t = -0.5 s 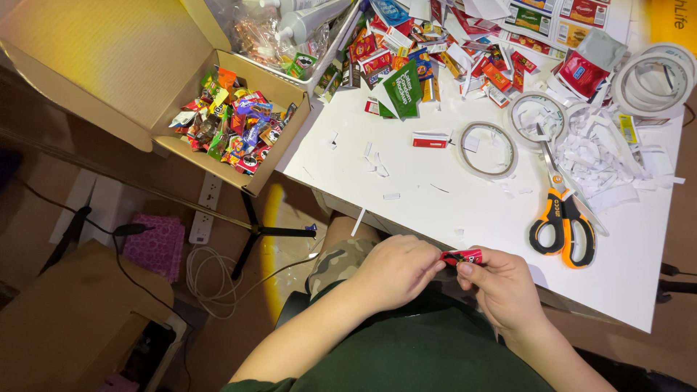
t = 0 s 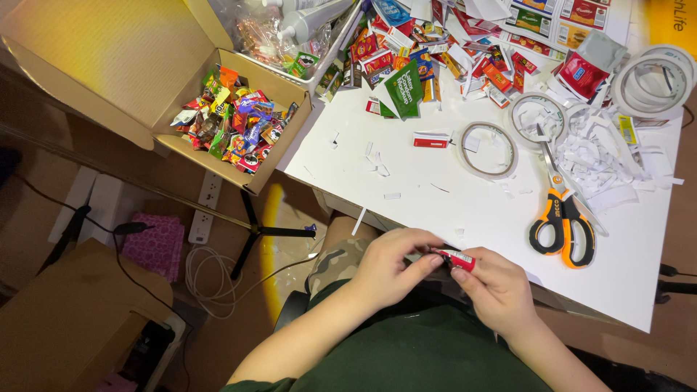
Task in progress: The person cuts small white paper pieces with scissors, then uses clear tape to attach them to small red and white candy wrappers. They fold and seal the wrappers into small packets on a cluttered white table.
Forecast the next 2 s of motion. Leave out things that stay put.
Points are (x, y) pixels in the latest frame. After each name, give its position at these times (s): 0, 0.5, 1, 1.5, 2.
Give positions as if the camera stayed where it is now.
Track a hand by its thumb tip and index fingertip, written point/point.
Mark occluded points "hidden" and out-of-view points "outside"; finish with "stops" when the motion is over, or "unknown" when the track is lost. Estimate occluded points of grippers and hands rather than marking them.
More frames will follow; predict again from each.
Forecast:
small red and white candy wrapper packet: (457, 259) (440, 260) (429, 270) (429, 276) (449, 247)
left hand: (438, 259)/(441, 244) (436, 268)/(443, 248) (424, 278)/(435, 261) (420, 283)/(436, 263) (443, 245)/(442, 230)
right hand: (457, 271)/(452, 274) (455, 271)/(450, 266) (487, 254)/(482, 252) (488, 218)/(490, 222) (513, 212)/(512, 214)

